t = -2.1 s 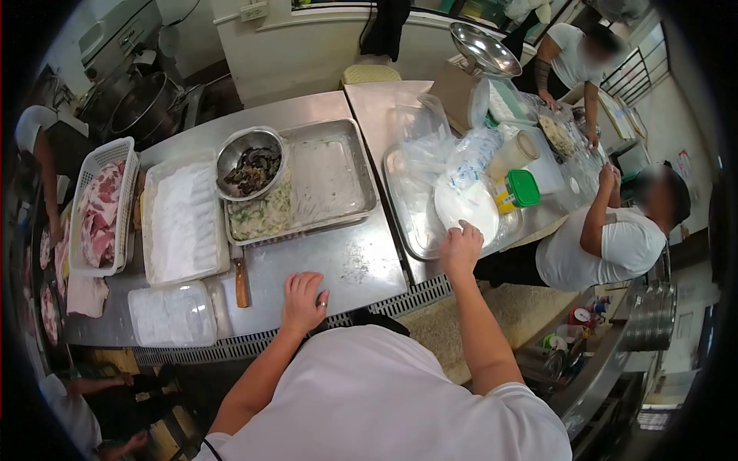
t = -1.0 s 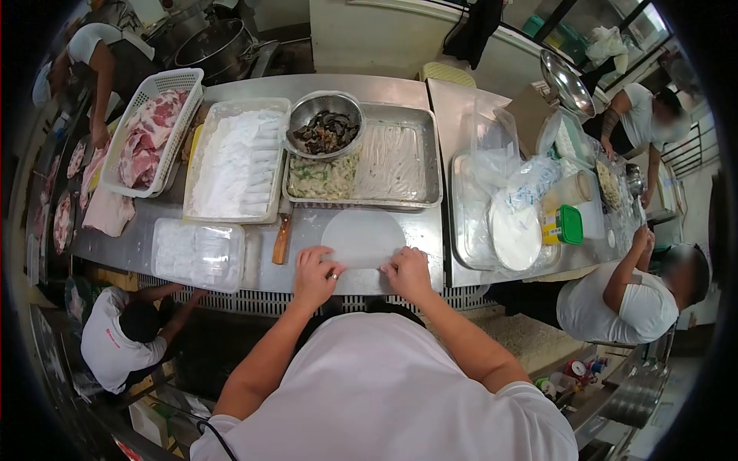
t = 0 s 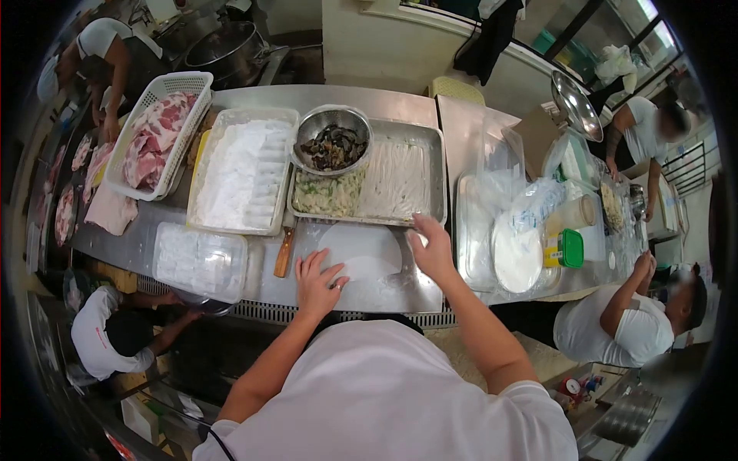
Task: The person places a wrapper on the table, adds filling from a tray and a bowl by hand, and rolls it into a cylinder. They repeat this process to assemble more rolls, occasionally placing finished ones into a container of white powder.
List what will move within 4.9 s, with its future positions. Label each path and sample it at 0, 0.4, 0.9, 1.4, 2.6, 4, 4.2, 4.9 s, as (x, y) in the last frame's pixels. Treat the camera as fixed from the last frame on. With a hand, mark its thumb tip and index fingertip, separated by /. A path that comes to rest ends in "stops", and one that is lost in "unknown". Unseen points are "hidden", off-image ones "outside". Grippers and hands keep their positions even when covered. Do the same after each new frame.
dollop of pale green-flecked filling: hidden hidden hidden hidden (358, 204) (347, 273) (351, 274) (353, 271)
right hand: (411, 234)/(414, 216) (382, 145)/(382, 132) (364, 164)/(362, 162) (359, 184)/(359, 181) (359, 207)/(360, 205) (361, 271)/(357, 270) (365, 268)/(361, 267) (382, 255)/(374, 248)

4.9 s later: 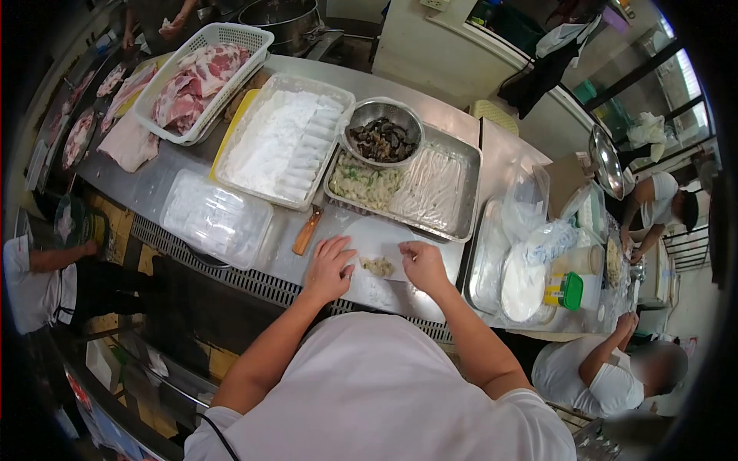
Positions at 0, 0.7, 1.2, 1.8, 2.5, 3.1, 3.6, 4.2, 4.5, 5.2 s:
thin round translucent wrapper: (379, 250) (379, 250) (379, 250) (379, 250) (378, 249) (373, 251) (376, 254) (375, 256) (375, 258) (376, 275)
left hand: (350, 268)/(353, 253) (349, 267)/(352, 249) (349, 267)/(351, 250) (349, 267)/(352, 251) (348, 252)/(339, 235) (345, 263)/(336, 264) (367, 283)/(368, 277) (360, 285)/(367, 256) (360, 286)/(371, 256) (368, 301)/(374, 289)
right hand: (406, 256)/(400, 247) (393, 131)/(394, 129) (391, 128)/(394, 125) (384, 267)/(383, 260) (410, 259)/(415, 253) (393, 281)/(397, 284) (383, 282)/(388, 283) (376, 283)/(376, 278) (375, 286)/(375, 277) (380, 303)/(381, 292)

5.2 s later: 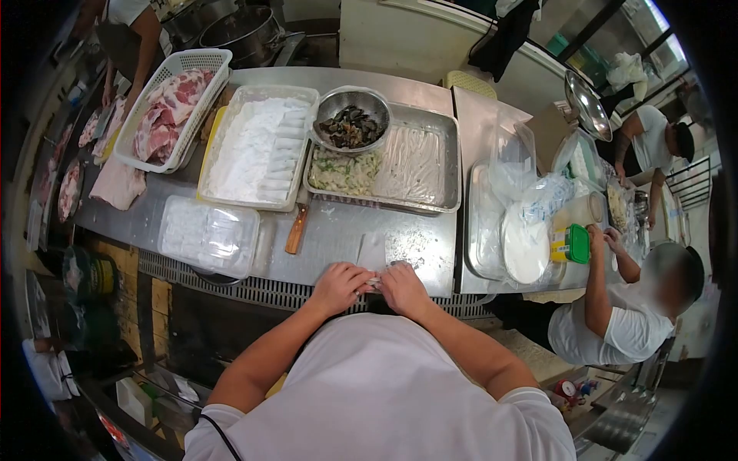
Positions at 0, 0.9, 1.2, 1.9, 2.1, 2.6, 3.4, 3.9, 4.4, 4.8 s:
thin round translucent wrapper: (371, 260) (371, 260) (369, 256) (373, 257) (372, 258) (372, 261) (370, 256) (369, 239) (346, 200) (238, 165)
left hand: (367, 287)/(370, 275) (364, 272)/(366, 260) (364, 260)/(367, 248) (367, 266)/(371, 249) (368, 269)/(372, 252) (367, 270)/(372, 254) (366, 263)/(371, 250) (368, 245)/(369, 230) (342, 252)/(334, 234) (341, 252)/(334, 236)
right hand: (379, 287)/(379, 276) (379, 274)/(378, 265) (378, 264)/(377, 254) (401, 218)/(409, 199) (383, 218)/(382, 199) (399, 246)/(375, 225) (379, 269)/(375, 257) (377, 252)/(376, 232) (351, 213)/(349, 191) (241, 175)/(243, 161)

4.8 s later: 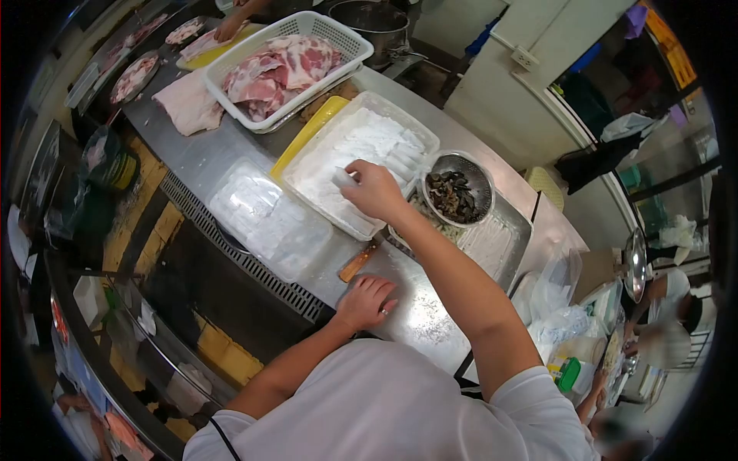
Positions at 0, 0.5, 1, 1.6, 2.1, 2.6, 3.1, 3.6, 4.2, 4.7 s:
thin round translucent wrapper: (346, 180) (323, 199) hidden hidden hidden hidden hidden hidden hidden hidden
thin round translucent wrapper: hidden hidden hidden (535, 359) (535, 359) (520, 352) (516, 352) (483, 331) (423, 306) (427, 301)
stack of round white wrappers: (531, 358) (531, 358) (531, 358) (531, 358) (531, 358) (517, 350) stops
left hand: (392, 303)/(392, 285) (392, 303)/(393, 286) (393, 307)/(395, 289) (427, 331)/(440, 319) (426, 329)/(438, 318) (427, 329)/(439, 317) (427, 329)/(439, 317) (427, 338)/(449, 317) (389, 322)/(396, 318) (405, 312)/(403, 303)
right hand: (343, 191)/(349, 175) (326, 198)/(317, 191) (418, 286)/(417, 274) (515, 368)/(522, 365) (516, 368)/(516, 368) (511, 367)/(515, 361) (483, 359)/(488, 355) (457, 356)/(463, 353) (425, 341)/(428, 339) (434, 325)/(446, 315)

